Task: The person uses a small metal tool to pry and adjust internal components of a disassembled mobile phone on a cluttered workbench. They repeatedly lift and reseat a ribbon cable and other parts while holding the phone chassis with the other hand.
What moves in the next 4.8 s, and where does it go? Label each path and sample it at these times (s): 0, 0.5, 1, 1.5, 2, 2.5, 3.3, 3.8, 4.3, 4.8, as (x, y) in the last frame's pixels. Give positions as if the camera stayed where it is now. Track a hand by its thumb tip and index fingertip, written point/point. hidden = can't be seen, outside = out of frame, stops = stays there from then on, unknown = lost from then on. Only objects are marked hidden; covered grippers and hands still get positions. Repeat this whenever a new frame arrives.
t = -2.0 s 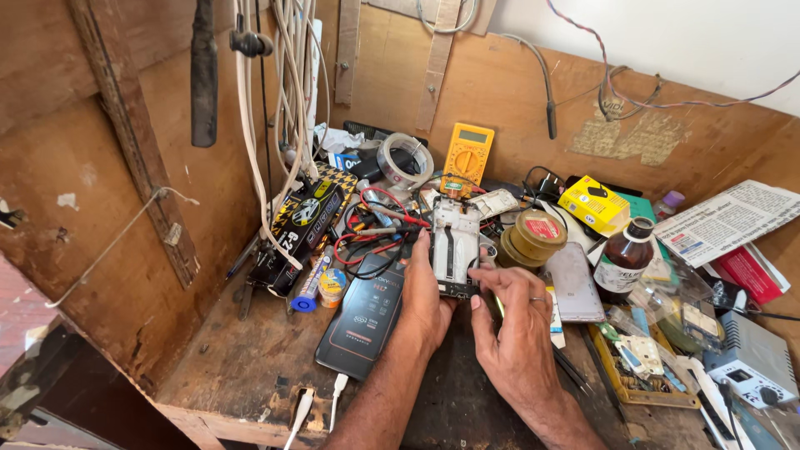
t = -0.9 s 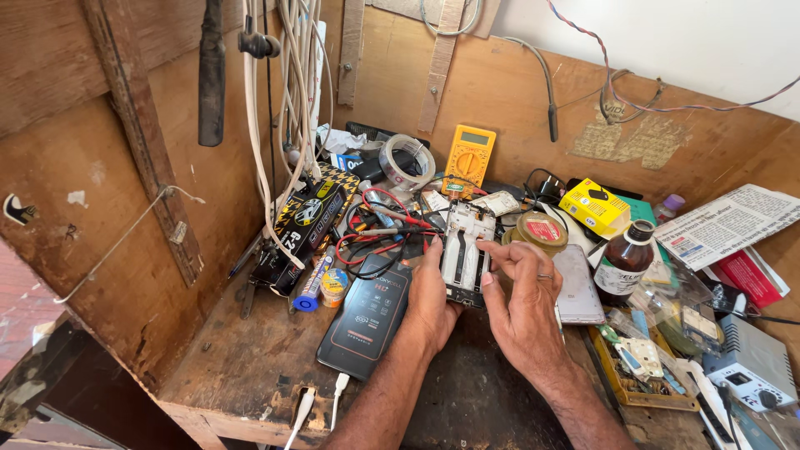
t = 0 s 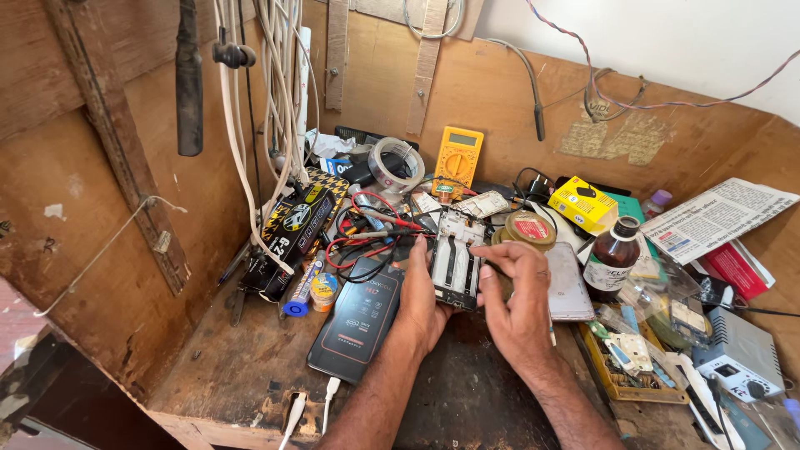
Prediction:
disassembled mobile phone chassis: (456, 260) (456, 261) (456, 259) (459, 261) (460, 265) (460, 268) (462, 264) (466, 269) (477, 270) (468, 281)
left hand: (418, 240)/(460, 245) (419, 239)/(462, 246) (424, 238)/(464, 243) (409, 234)/(466, 236) (413, 234)/(465, 238) (426, 235)/(460, 243) (463, 254)/(453, 235) (493, 267)/(454, 241) (498, 297)/(445, 251) (492, 311)/(430, 262)
right hand: (486, 267)/(496, 251) (490, 266)/(497, 252) (508, 269)/(515, 260) (504, 271)/(504, 268) (503, 271)/(503, 270) (502, 275)/(506, 271) (523, 308)/(527, 306) (492, 314)/(505, 310) (496, 309)/(506, 291) (503, 320)/(510, 299)

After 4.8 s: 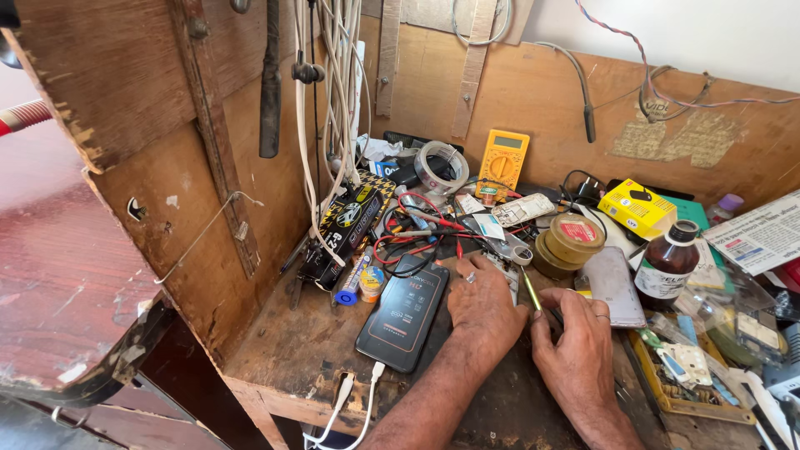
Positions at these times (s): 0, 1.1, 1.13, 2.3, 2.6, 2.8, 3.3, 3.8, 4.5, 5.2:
disassembled mobile phone chassis: (505, 280) (495, 296) (495, 296) (495, 296) (495, 296) (506, 296) (500, 291) stops
small flat metal pry tool: (296, 291) hidden hidden (546, 293) (582, 299) (572, 301) (588, 273) (541, 278) (529, 272) (522, 272)
left hand: (529, 311)/(467, 260) (313, 296)/(293, 256) (312, 297)/(293, 255) (496, 286)/(497, 277) (521, 302)/(523, 305) (528, 303)/(501, 265) (510, 323)/(486, 262) (509, 317)/(478, 258) (505, 319)/(472, 257) (505, 320)/(471, 260)
right hand: (540, 320)/(548, 299) (540, 311)/(552, 302) (540, 312)/(552, 303) (598, 282)/(574, 265) (588, 281)/(567, 273) (553, 292)/(541, 299) (572, 269)/(567, 267) (542, 286)/(543, 278) (525, 278)/(530, 273) (522, 279)/(527, 275)

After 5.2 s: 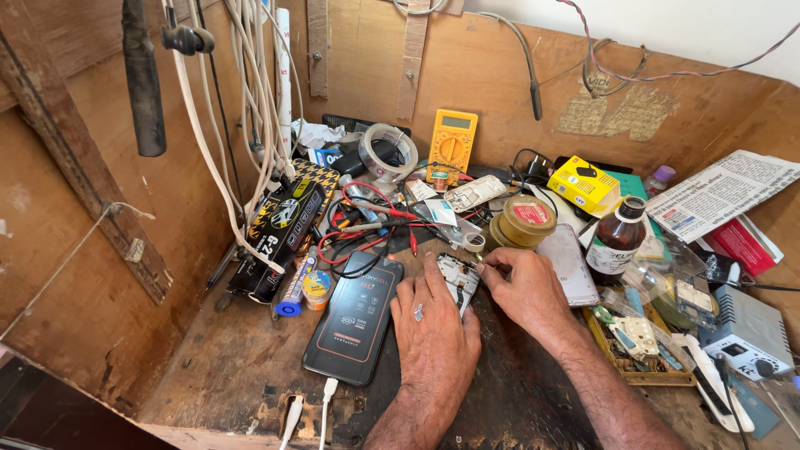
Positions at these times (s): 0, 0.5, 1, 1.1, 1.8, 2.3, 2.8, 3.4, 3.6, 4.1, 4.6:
disassembled mobile phone chassis: (456, 283) (456, 284) (456, 284) (457, 285) (464, 279) (485, 226) (442, 217) stops
small flat metal pry tool: (481, 265) (480, 268) (480, 266) (481, 266) (516, 263) (554, 252) (526, 249) (496, 246) stops
left hand: (466, 317)/(427, 257) (467, 317)/(428, 256) (466, 316)/(428, 256) (466, 315)/(427, 255) (482, 305)/(427, 237) (492, 266)/(447, 239) (451, 215)/(421, 186) (445, 216)/(419, 192) stops
right hand: (481, 270)/(486, 265) (481, 272)/(485, 267) (482, 272)/(489, 268) (484, 270)/(490, 266) (488, 267)/(490, 283) (520, 228)/(513, 243) (523, 235)/(494, 242) (499, 249)/(501, 245) (495, 250)/(498, 244) stops

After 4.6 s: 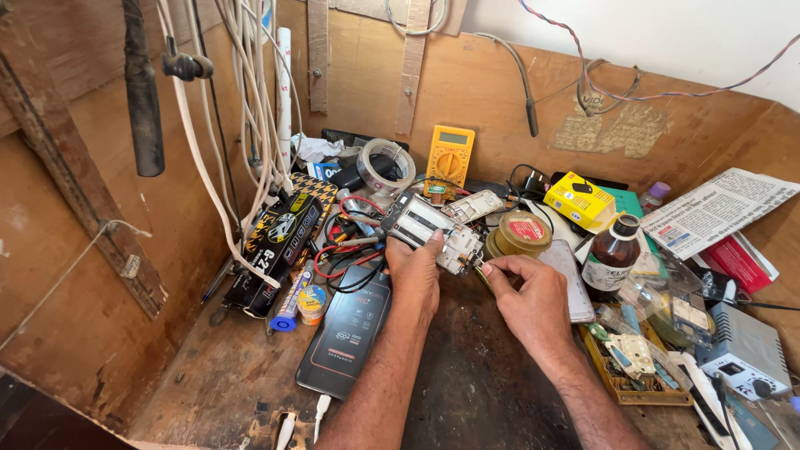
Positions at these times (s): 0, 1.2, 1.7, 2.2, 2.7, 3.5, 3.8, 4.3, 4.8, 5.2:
small flat metal pry tool: (488, 265) (499, 281) (501, 282) (496, 264) (520, 278) (494, 263) (495, 262) (506, 260) stops
left hand: (441, 234)/(418, 212) (439, 234)/(416, 213) (441, 235)/(416, 215) (439, 233)/(416, 212) (439, 227)/(450, 218) (443, 220)/(484, 214) (444, 222)/(483, 217) (436, 228)/(429, 218) (433, 227)/(420, 211) (430, 228)/(422, 206)
right hand: (487, 270)/(490, 265) (483, 271)/(486, 266) (483, 271)/(487, 267) (497, 267)/(500, 262) (505, 267)/(504, 270) (497, 274)/(499, 273) (499, 274)/(501, 273) (512, 267)/(500, 273) (510, 266)/(500, 274) (505, 267)/(497, 274)

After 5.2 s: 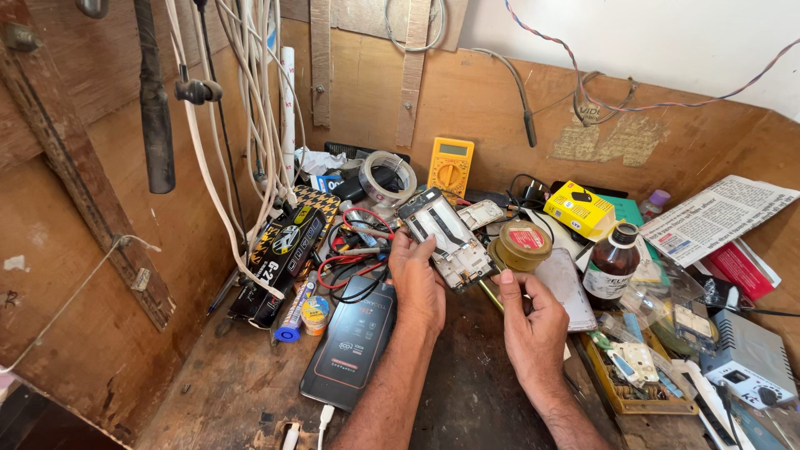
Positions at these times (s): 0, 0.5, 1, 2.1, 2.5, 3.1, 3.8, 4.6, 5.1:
disassembled mobile phone chassis: (444, 239) (450, 244) (454, 294) (463, 313) stops
small flat metal pry tool: (504, 269) (515, 274) (521, 248) (481, 256) (480, 256) (485, 267) (476, 263) (478, 273) (489, 272)
left hand: (432, 238)/(424, 215) (430, 229)/(431, 210) (408, 212)/(486, 271) (440, 259)/(479, 270) (440, 264)/(481, 269) (441, 266)/(470, 257) (440, 266)/(476, 268) stops
right hand: (506, 276)/(498, 282) (498, 274)/(492, 288) (505, 255)/(507, 264) (493, 268)/(492, 267) (492, 268)/(487, 266) (490, 275)/(488, 272) (486, 274)/(488, 273) (481, 279)/(482, 272) (494, 278)/(490, 277)

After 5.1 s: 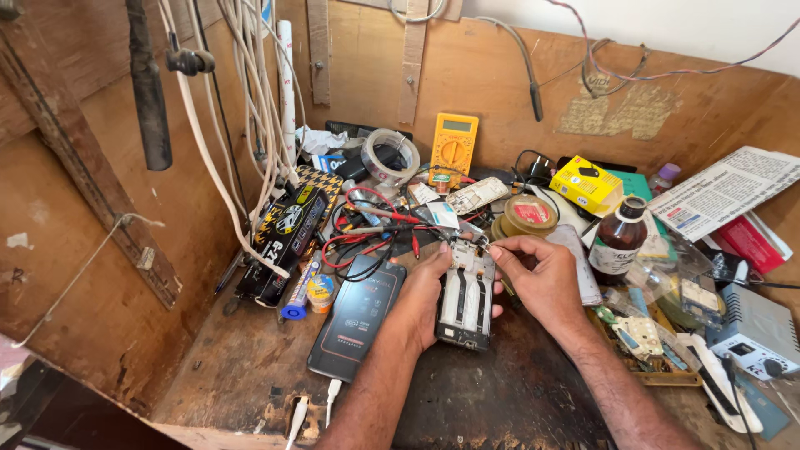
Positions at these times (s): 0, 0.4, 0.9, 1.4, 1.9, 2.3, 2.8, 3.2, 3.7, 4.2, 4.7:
disassembled mobile phone chassis: (465, 295) (470, 296) (480, 297) (482, 294) (488, 246) (476, 239) stops
small flat metal pry tool: (490, 247) (511, 241) (531, 241) (543, 239) (550, 235) (521, 215) (500, 213) stops
left hand: (443, 243)/(477, 244) (449, 247)/(478, 253) (454, 250)/(475, 250) (457, 247)/(479, 248) (513, 267)/(456, 215) (498, 256)/(448, 206) (497, 258)/(446, 207) stops
right hand: (495, 254)/(492, 252) (506, 249)/(501, 249) (508, 248)/(506, 244) (513, 245)/(509, 241) (517, 226)/(515, 223) (520, 223)/(514, 208) (506, 218)/(505, 207) (503, 221)/(501, 208) stops

